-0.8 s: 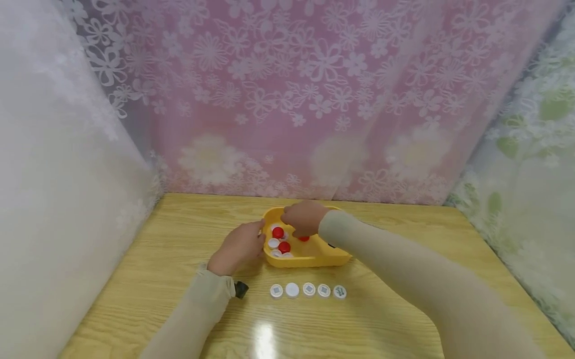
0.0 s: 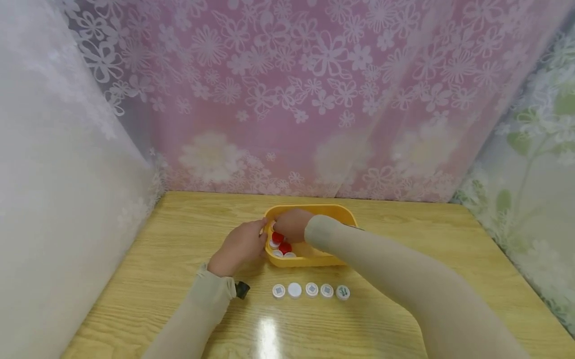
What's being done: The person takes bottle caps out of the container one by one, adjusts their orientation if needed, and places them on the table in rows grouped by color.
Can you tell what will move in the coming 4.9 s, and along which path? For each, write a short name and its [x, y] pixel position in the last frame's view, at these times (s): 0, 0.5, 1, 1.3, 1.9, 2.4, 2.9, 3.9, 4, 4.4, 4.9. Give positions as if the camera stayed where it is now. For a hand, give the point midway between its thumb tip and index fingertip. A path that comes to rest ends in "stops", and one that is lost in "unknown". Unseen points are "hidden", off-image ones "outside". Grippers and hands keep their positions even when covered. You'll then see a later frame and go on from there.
white bottle cap with QR code: hidden hidden [291, 221] [290, 229] [304, 251] [301, 263] [296, 279] [281, 317] [280, 317] [279, 317] [277, 310]
right hand: [290, 237] [283, 231] [296, 226] [293, 233] [304, 252] [305, 265] [297, 277] [289, 317] stops

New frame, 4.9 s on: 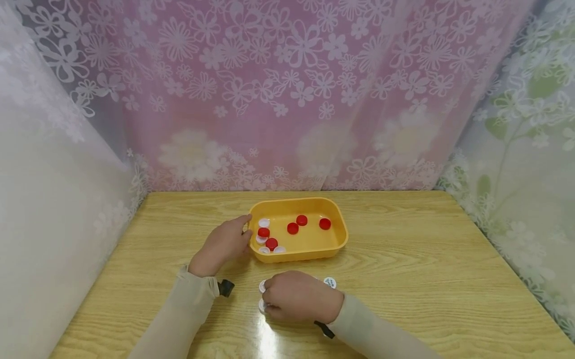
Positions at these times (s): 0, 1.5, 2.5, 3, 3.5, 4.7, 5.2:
white bottle cap with green logo: [280, 250] hidden hidden [281, 229] [275, 263] [283, 309] [282, 306]
right hand: [275, 309] [285, 246] [290, 245] [281, 236] [276, 266] [287, 312] [288, 309]

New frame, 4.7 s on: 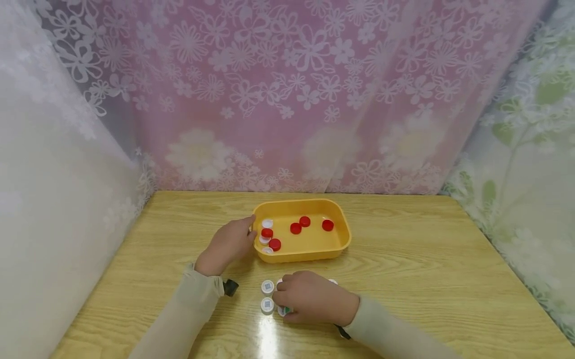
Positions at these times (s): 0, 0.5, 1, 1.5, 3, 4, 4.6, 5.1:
white bottle cap with pink print: [268, 223] [268, 223] [268, 223] [268, 223] [289, 219] [302, 308] stops
right hand: [289, 312] [290, 310] [291, 289] [296, 225] [291, 223] [309, 308] stops

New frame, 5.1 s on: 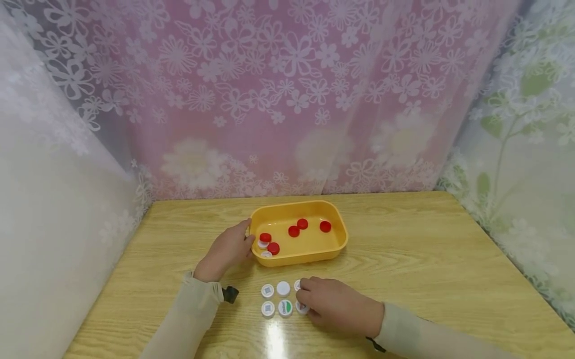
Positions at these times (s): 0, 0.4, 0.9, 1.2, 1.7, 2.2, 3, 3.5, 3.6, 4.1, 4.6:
white bottle cap with QR code: [267, 254] [267, 254] [267, 254] [267, 254] [267, 254] [271, 253] [278, 251] [276, 234] [276, 235] [290, 275] [324, 298]
right hand: [311, 308] [295, 259] [271, 249] [272, 249] [273, 247] [273, 257] [280, 254] [277, 237] [279, 239] [290, 278] [327, 302]

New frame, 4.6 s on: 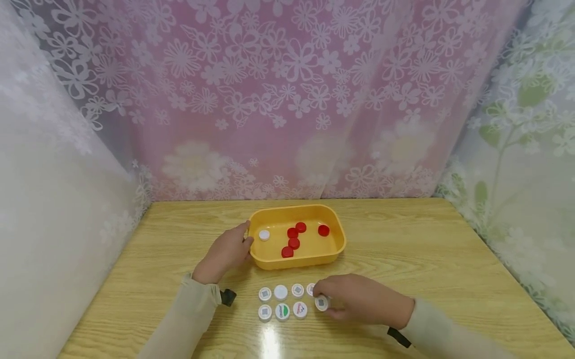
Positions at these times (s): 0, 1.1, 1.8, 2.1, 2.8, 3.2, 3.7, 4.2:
white bottle cap with QR code: [322, 302] [318, 313] stops
white bottle cap with teal lettering: [264, 234] [264, 234] [264, 234] [264, 234] [264, 236] [271, 240] [276, 246] [267, 256]
right hand: [325, 306] [328, 319] [308, 287] [287, 249] [278, 241] [280, 243] [282, 250] [272, 258]

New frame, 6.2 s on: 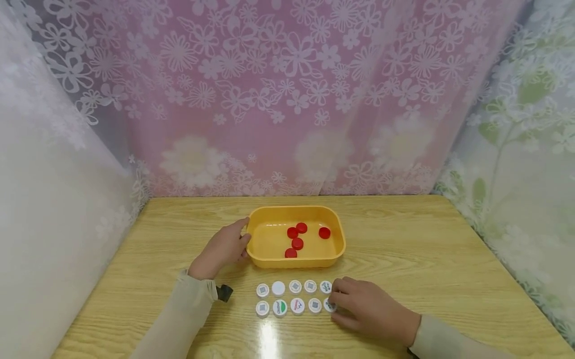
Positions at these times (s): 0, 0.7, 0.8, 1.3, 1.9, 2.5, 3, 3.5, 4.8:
red bottle cap: [324, 232] [324, 232] [324, 232] [324, 232] [322, 233] [321, 233] [316, 222] [277, 310] [260, 331]
right hand: [335, 311] [324, 295] [320, 287] [330, 235] [329, 231] [326, 231] [317, 227] [283, 311] [271, 333]

